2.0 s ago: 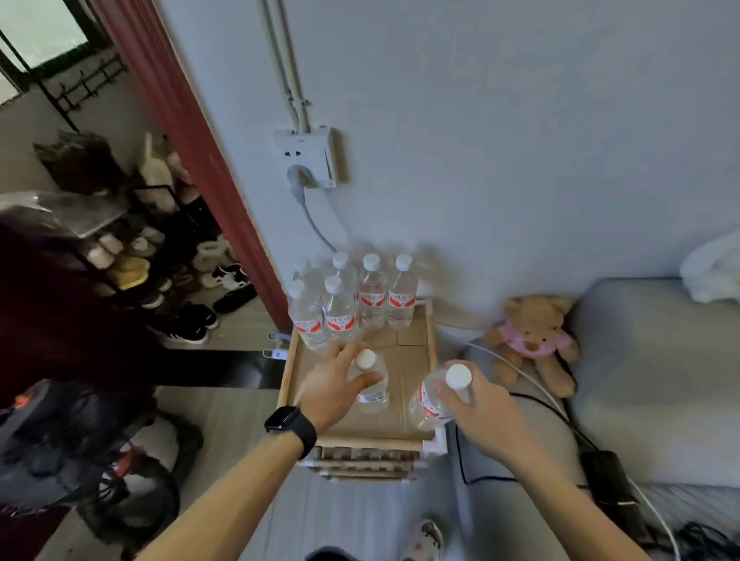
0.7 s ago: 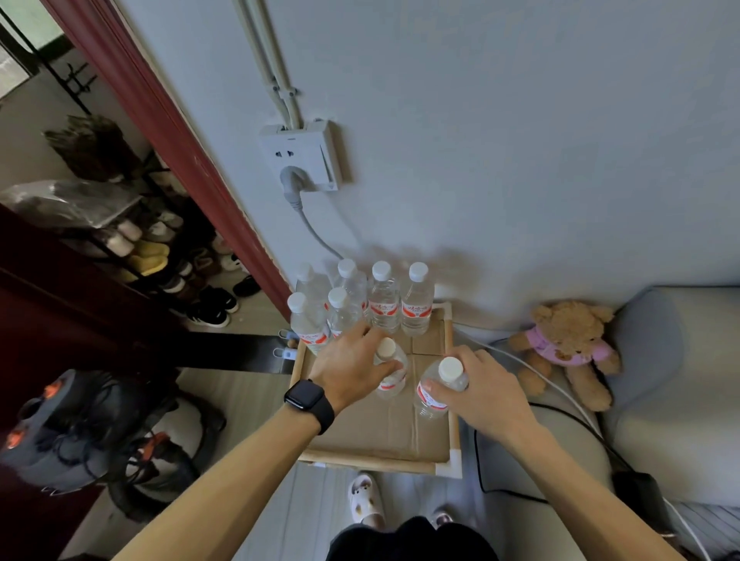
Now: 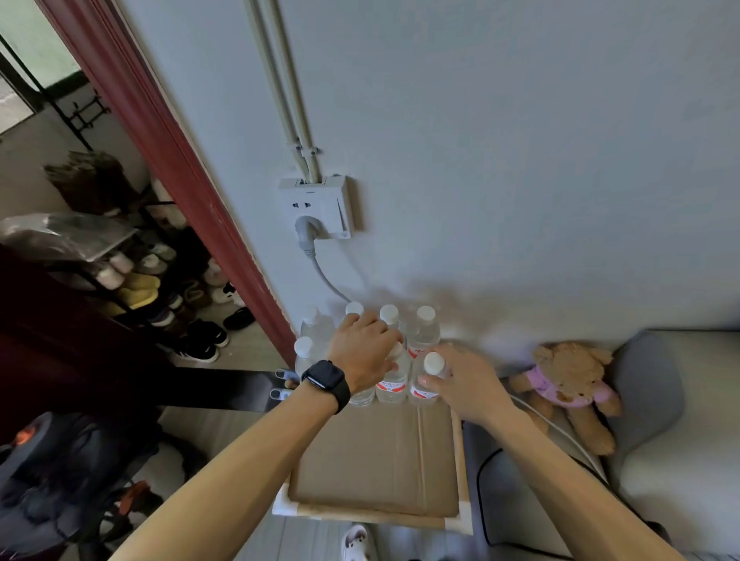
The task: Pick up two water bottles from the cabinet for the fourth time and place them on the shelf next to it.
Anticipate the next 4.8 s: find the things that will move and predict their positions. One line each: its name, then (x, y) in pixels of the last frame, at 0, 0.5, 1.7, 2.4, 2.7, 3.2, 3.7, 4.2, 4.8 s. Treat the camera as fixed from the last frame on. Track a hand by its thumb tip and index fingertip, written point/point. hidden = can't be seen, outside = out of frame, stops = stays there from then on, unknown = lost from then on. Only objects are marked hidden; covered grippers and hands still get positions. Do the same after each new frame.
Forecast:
left hand: (398, 357)/(399, 335) (395, 351)/(392, 321) (391, 342)/(392, 315) (390, 344)/(393, 315) (388, 340)/(396, 315) (380, 343)/(388, 323) (389, 345)/(392, 319) (394, 349)/(394, 330) (390, 347)/(394, 324)
right hand: (421, 376)/(424, 360) (418, 367)/(436, 348) (414, 369)/(435, 346) (426, 368)/(440, 346) (424, 367)/(437, 347) (428, 355)/(435, 350) (419, 352)/(429, 351) (422, 355)/(431, 348) (416, 351)/(425, 345)

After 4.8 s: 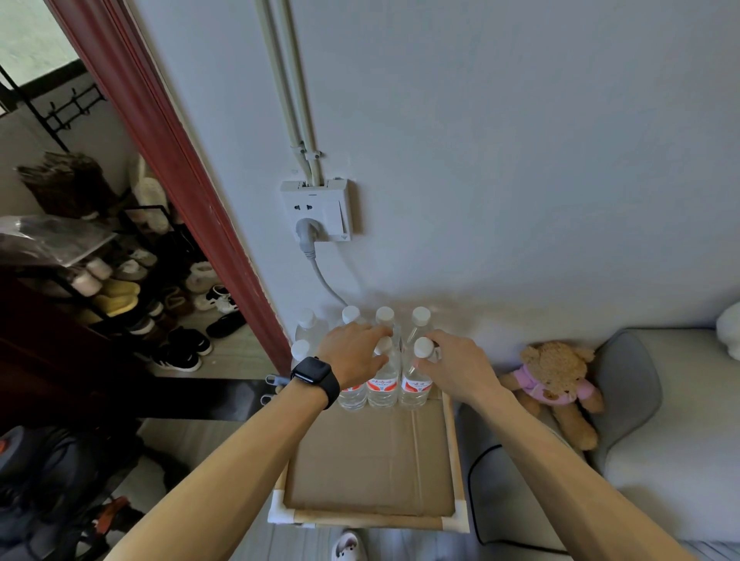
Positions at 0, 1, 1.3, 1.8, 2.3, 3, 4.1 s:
white-capped water bottle: (383, 377) (384, 375) (384, 379) (382, 384) (382, 384) (383, 375) (391, 420)
white-capped water bottle: (417, 374) (420, 375) (417, 375) (415, 377) (413, 373) (420, 376) (431, 435)
left hand: (388, 347)/(391, 325) (385, 344)/(390, 319) (408, 349)/(408, 329) (424, 342)/(422, 337) (416, 340)/(418, 334) (388, 344)/(392, 321) (262, 469)/(258, 427)
right hand: (414, 351)/(422, 345) (417, 370)/(429, 348) (414, 368)/(426, 343) (412, 364)/(422, 346) (409, 363)/(418, 343) (420, 370)/(432, 350) (411, 398)/(396, 385)

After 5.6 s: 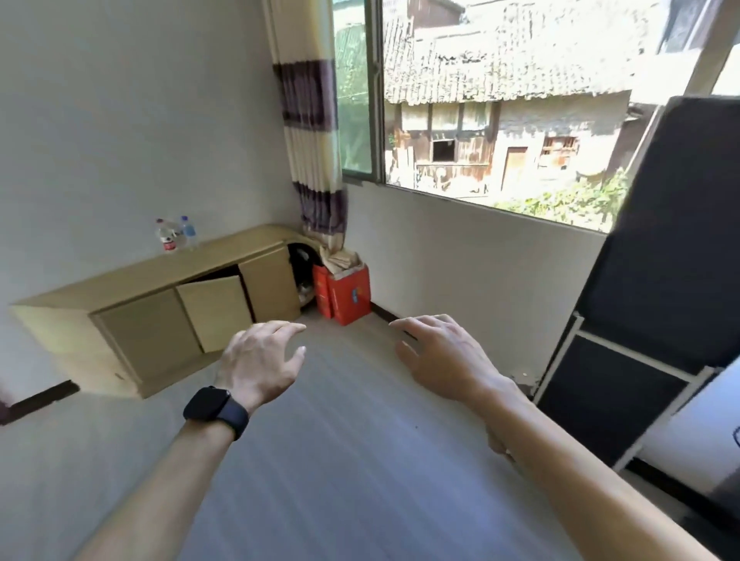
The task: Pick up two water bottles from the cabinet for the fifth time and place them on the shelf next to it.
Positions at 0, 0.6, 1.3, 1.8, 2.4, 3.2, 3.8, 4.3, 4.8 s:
red-capped water bottle: (166, 237) (166, 237) (166, 237) (166, 237) (166, 237) (166, 237) (163, 238) (138, 247) (180, 260)
white-capped water bottle: (176, 234) (176, 234) (176, 234) (176, 234) (176, 234) (176, 234) (173, 232) (168, 235) (207, 266)
left hand: (302, 348)/(302, 327) (189, 259)/(187, 250) (148, 223)/(148, 220) (134, 214)/(132, 212) (134, 218)/(135, 217) (155, 216)/(153, 214) (156, 223)/(154, 223) (136, 225)/(131, 228) (179, 239)/(181, 244)
right hand: (397, 341)/(389, 322) (257, 235)/(252, 228) (190, 210)/(189, 206) (176, 200)/(174, 198) (171, 206)/(171, 203) (169, 209)/(170, 209) (166, 217)/(171, 218) (162, 220)/(166, 219) (197, 246)/(202, 248)

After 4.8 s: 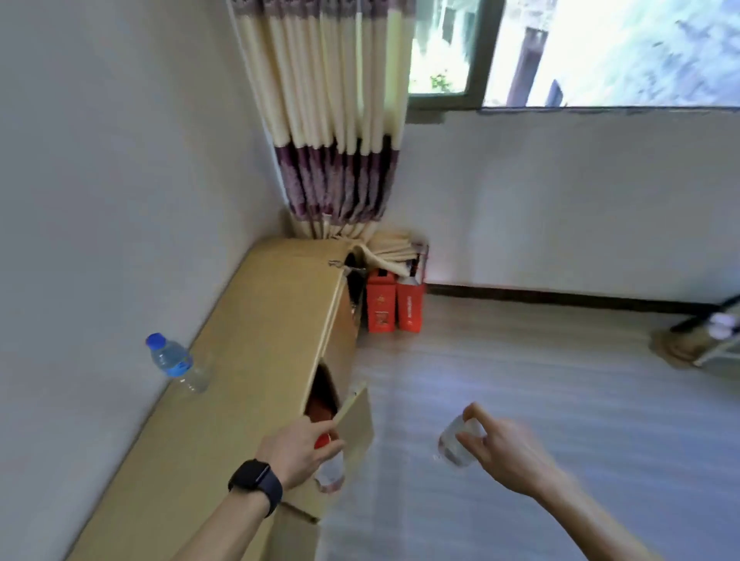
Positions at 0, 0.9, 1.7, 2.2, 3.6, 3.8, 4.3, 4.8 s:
red-capped water bottle: (328, 465) outside outside outside hidden hidden hidden hidden
white-capped water bottle: (459, 442) outside outside outside hidden hidden hidden hidden
left hand: (346, 437)/(337, 439) outside outside outside unknown
right hand: (460, 430)/(466, 422) outside outside unknown

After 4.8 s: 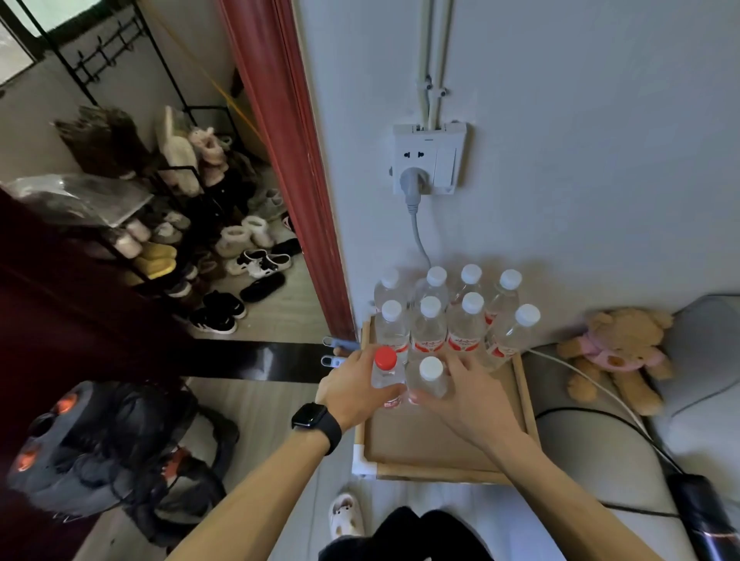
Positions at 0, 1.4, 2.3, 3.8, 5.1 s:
white-capped water bottle: (508, 339) (508, 339) (508, 339) (508, 339) (473, 379)
red-capped water bottle: (387, 376) (391, 368) (394, 365) (402, 391) (402, 391)
left hand: (406, 380)/(386, 354) (404, 380)/(387, 342) (408, 369)/(379, 331) (448, 369)/(451, 314) (448, 384)/(454, 329)
right hand: (409, 391)/(431, 349) (422, 388)/(437, 347) (424, 385)/(433, 346) (521, 321)/(554, 303) (457, 394)/(476, 351)

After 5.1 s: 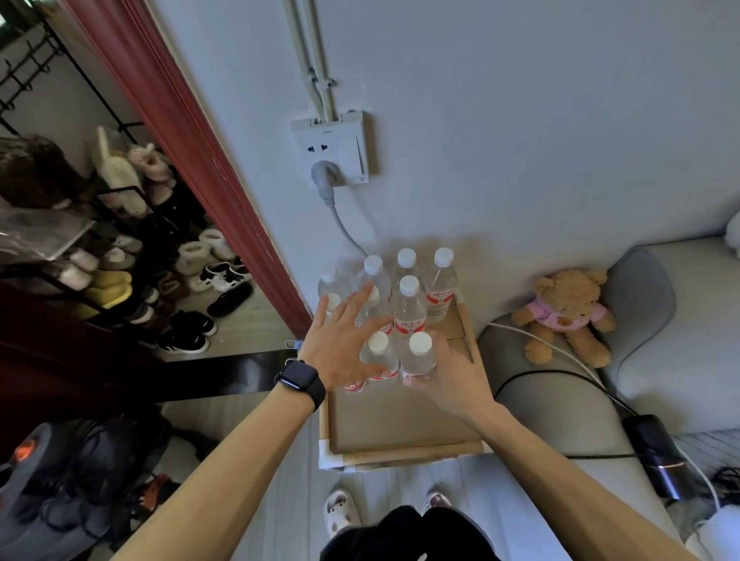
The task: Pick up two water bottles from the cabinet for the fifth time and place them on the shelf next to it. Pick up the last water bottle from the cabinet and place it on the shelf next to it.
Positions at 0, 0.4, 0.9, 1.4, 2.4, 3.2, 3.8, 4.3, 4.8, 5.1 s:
white-capped water bottle: (417, 359) (416, 351) (418, 354) (421, 358) (395, 507) hidden hidden hidden hidden hidden
left hand: (392, 367)/(392, 313) (389, 364)/(388, 316) (390, 368)/(385, 315) (378, 370)/(382, 317) outside unknown
right hand: (403, 375)/(418, 331) (401, 365)/(418, 324) (401, 368)/(420, 325) (402, 371)/(423, 322) outside unknown

